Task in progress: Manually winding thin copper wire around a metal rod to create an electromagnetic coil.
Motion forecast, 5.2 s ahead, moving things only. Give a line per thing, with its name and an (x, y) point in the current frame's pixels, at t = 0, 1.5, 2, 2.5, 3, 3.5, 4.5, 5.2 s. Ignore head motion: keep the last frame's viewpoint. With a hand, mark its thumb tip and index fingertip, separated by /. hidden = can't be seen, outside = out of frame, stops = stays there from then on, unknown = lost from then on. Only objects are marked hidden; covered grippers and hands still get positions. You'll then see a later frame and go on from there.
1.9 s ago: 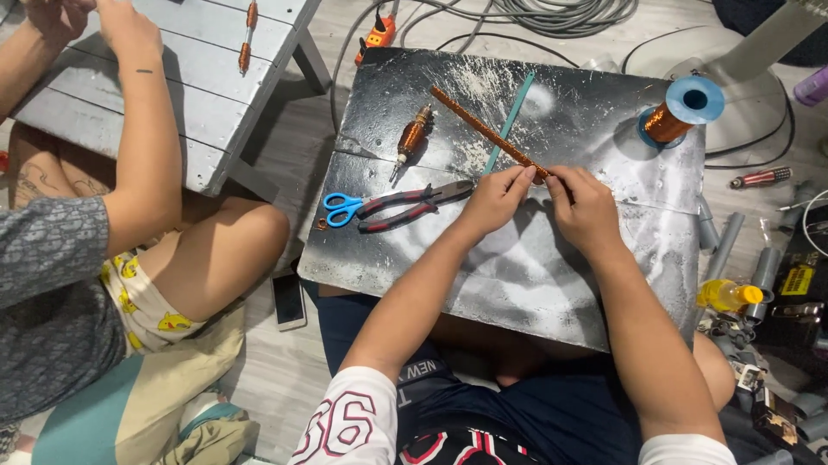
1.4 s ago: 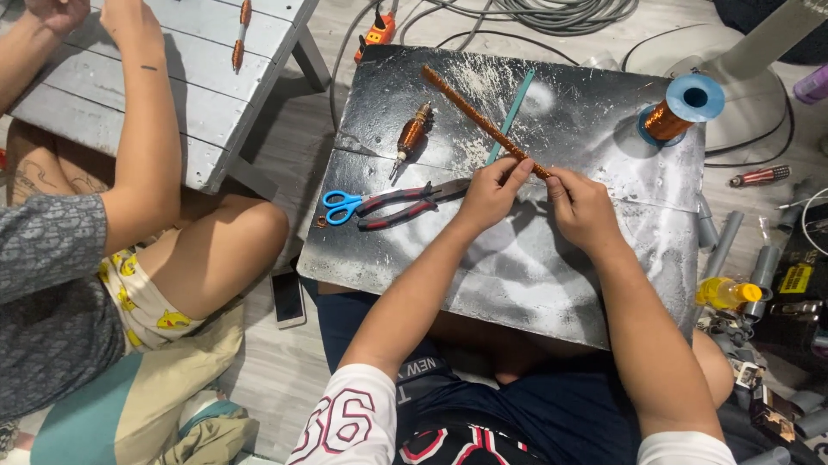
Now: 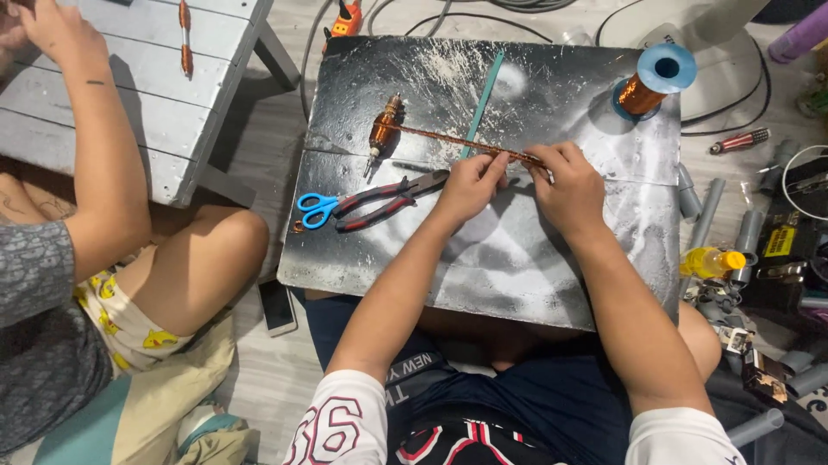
long copper-wrapped rod: (476, 146) (450, 134) (464, 142) (458, 129) (453, 141) (449, 134) (452, 136) (450, 129)
left hand: (508, 154)/(504, 187) (493, 149)/(489, 186) (503, 152)/(493, 181) (487, 143)/(485, 178) (498, 152)/(482, 183) (497, 152)/(490, 184) (502, 152)/(497, 186) (494, 147)/(501, 168)
right hand: (529, 163)/(528, 151) (527, 160)/(529, 157) (533, 155)/(536, 151) (520, 167)/(519, 162) (533, 158)/(532, 154) (528, 157)/(532, 160) (543, 149)/(531, 153) (521, 162)/(523, 159)

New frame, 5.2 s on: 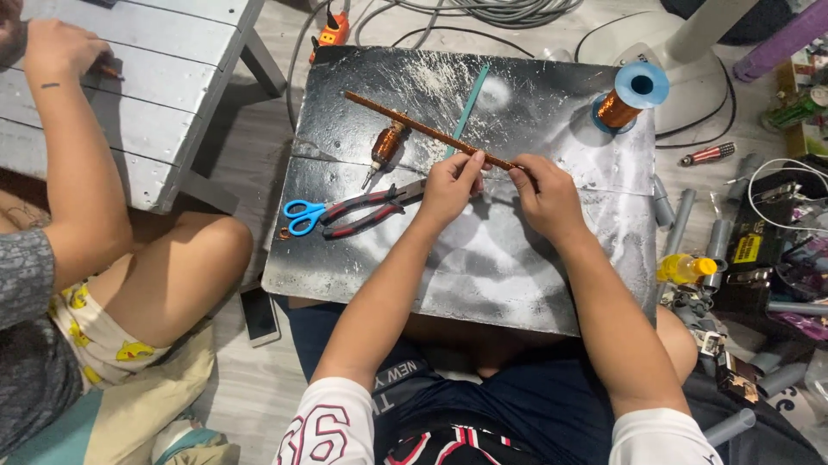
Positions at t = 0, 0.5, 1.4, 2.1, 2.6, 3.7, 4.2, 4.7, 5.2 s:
long copper-wrapped rod: (440, 136) (439, 138) (444, 145) (440, 149) (444, 154) (451, 145) (446, 139) (461, 139) (453, 136)
left hand: (483, 153)/(489, 174) (488, 155)/(487, 191) (495, 158)/(491, 193) (493, 161)/(489, 196) (492, 163)/(489, 200) (482, 148)/(482, 191) (487, 152)/(486, 189) (490, 152)/(492, 173) (481, 151)/(485, 172)
right hand: (509, 168)/(510, 166) (504, 177)/(508, 175) (504, 172)/(512, 166) (502, 171)/(504, 170) (502, 171)/(512, 175) (510, 168)/(524, 163) (508, 170)/(515, 164) (518, 164)/(523, 154) (510, 167)/(521, 157)

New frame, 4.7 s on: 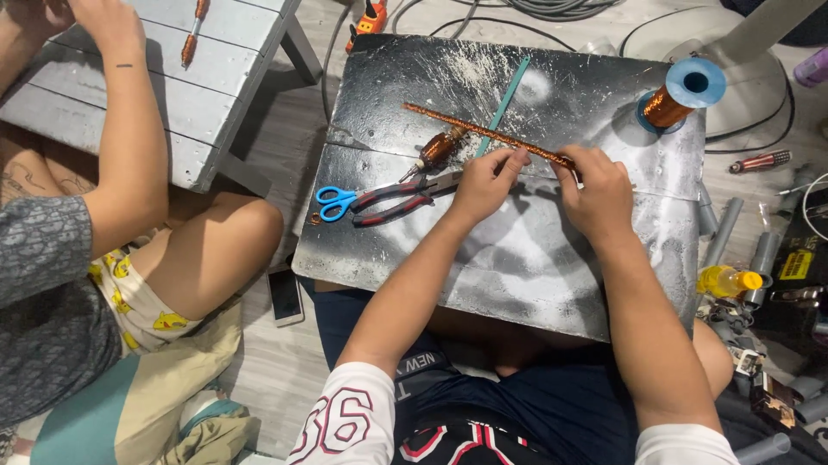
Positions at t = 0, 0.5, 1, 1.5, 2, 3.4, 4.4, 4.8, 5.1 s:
left hand: (525, 150)/(525, 172) (515, 149)/(517, 171) (519, 152)/(521, 170) (522, 152)/(517, 184) (530, 156)/(524, 173) (525, 153)/(518, 138) (521, 148)/(497, 134) (521, 153)/(515, 145) (522, 153)/(501, 133)
right hand: (553, 164)/(559, 154) (544, 167)/(556, 157) (541, 168)/(542, 166) (541, 171)/(546, 169) (542, 169)/(550, 164) (557, 163)/(550, 160) (544, 175)/(556, 173) (542, 169)/(549, 166) (543, 173)/(548, 165)

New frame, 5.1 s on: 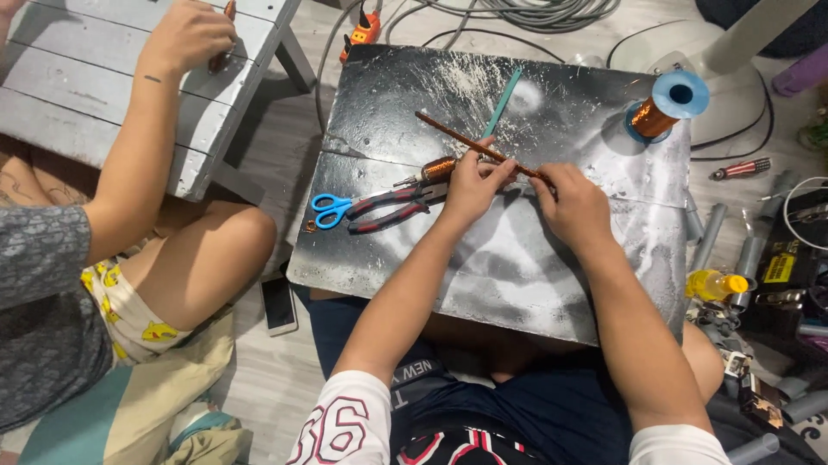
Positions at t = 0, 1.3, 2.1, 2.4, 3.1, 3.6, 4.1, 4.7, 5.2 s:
left hand: (513, 161)/(492, 141) (525, 163)/(512, 159) (519, 161)/(511, 144) (523, 165)/(513, 148) (510, 164)/(500, 169) (511, 158)/(502, 169) (508, 158)/(505, 158) (506, 163)/(475, 124) (515, 160)/(479, 118)

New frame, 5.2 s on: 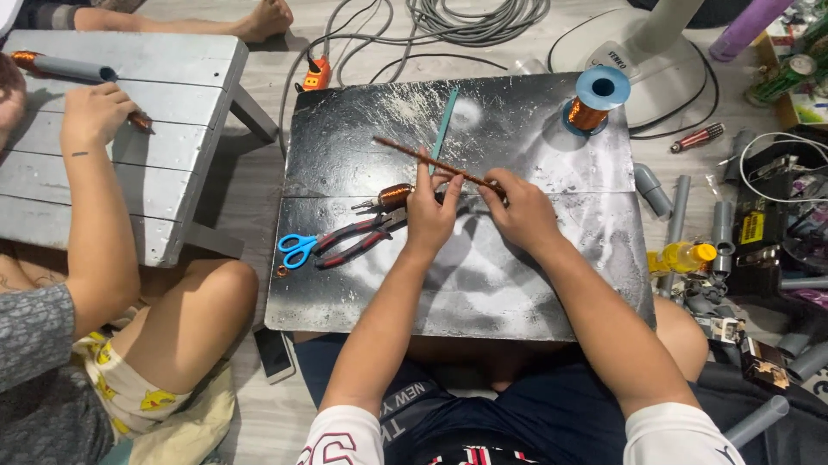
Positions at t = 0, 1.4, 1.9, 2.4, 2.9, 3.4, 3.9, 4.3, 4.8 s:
long copper-wrapped rod: (452, 169) (468, 178) (467, 178) (477, 181) (476, 182) (475, 186) (484, 188) (487, 189) (502, 175)
short thick copper coil with metal tip: (395, 196) (395, 196) (395, 196) (395, 196) (398, 191) (405, 187) (407, 186) (409, 186) (422, 192)
left hand: (465, 179)/(424, 146) (469, 185)/(456, 207) (467, 181)/(464, 188) (475, 187)/(468, 186) (474, 185)/(460, 190) (474, 189)/(465, 194) (478, 193)/(474, 197) (474, 192)/(472, 192) (418, 180)/(425, 165)
right hand: (479, 189)/(484, 182) (479, 183)/(487, 175) (479, 193)/(490, 192) (483, 184)/(490, 186) (477, 190)/(487, 177) (468, 191)/(470, 181) (478, 187)/(474, 177) (478, 186)/(482, 180) (497, 175)/(501, 171)

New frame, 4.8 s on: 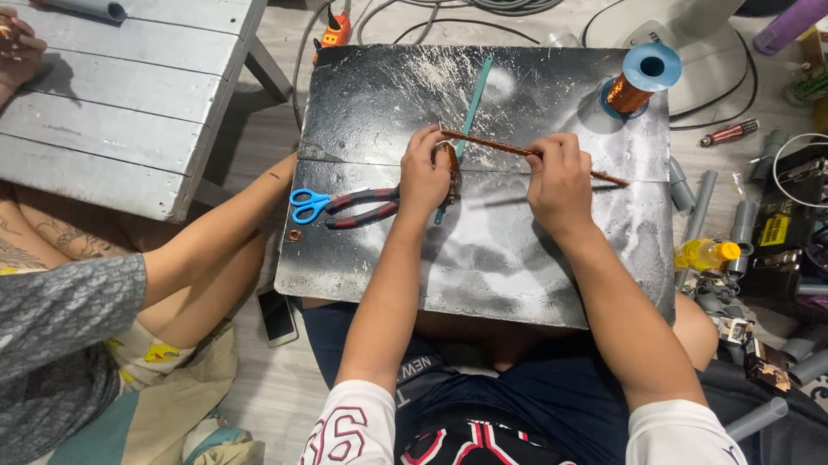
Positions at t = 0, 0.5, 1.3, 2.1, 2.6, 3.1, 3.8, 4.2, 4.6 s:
short thick copper coil with metal tip: (448, 165) (449, 169) (442, 162) (444, 162) (442, 161) (433, 156) (440, 159) (436, 161) (432, 164)
left hand: (441, 153)/(449, 138) (441, 157)/(457, 140) (456, 158)/(462, 146) (444, 157)/(465, 155) (452, 161)/(463, 150) (444, 163)/(459, 142) (446, 161)/(457, 144) (458, 154)/(464, 155) (500, 178)/(508, 171)

